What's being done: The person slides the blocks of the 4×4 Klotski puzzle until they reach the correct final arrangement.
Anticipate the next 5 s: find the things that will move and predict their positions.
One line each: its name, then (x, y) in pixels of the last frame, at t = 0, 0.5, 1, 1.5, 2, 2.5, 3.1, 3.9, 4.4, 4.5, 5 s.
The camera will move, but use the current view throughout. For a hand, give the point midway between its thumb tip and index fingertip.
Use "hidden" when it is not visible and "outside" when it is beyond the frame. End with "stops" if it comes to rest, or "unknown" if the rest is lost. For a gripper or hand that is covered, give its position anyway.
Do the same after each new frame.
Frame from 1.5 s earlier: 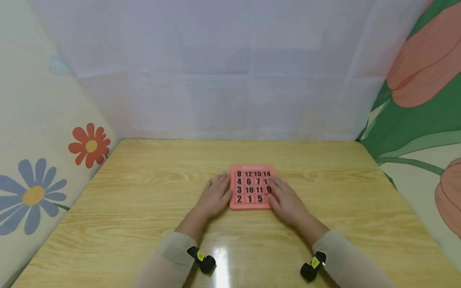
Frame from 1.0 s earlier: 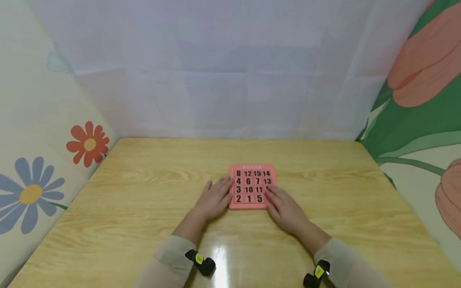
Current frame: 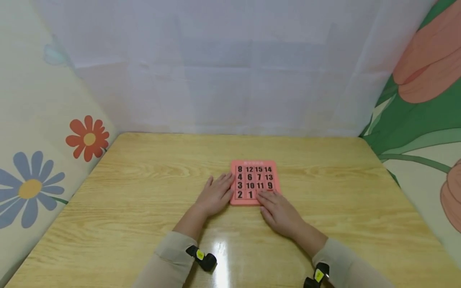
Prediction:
pink number 9 tile: (270, 186) (270, 186) (270, 186) (270, 186) (270, 186) (270, 187) (271, 190) (271, 195) (271, 195) (271, 195) hidden
right hand: (243, 201) (244, 201) (244, 202) (243, 201) (244, 198) (251, 190) (251, 194) (253, 200) (254, 194) (254, 191) (249, 182)

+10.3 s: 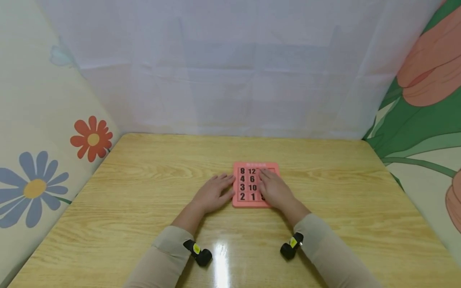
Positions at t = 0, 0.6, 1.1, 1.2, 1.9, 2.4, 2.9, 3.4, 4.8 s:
pink number 12 tile: (252, 171) (252, 171) (252, 171) (252, 171) (251, 171) (253, 171) (259, 172) stops

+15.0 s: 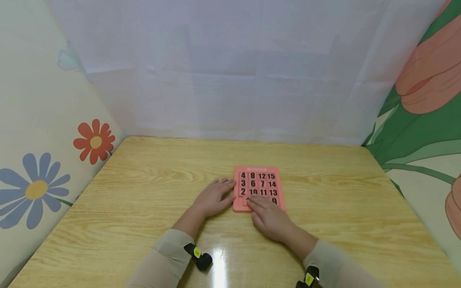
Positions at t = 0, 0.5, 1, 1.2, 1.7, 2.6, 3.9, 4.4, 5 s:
pink number 9 tile: (274, 201) (274, 201) hidden hidden hidden hidden (268, 201) (264, 202) (264, 201)
pink number 5 tile: hidden hidden (264, 202) (264, 201) (261, 201) (254, 201) stops
right hand: (234, 206) (230, 205) (245, 205) (249, 206) (246, 207) (239, 207) (255, 207) (251, 207) (254, 200)

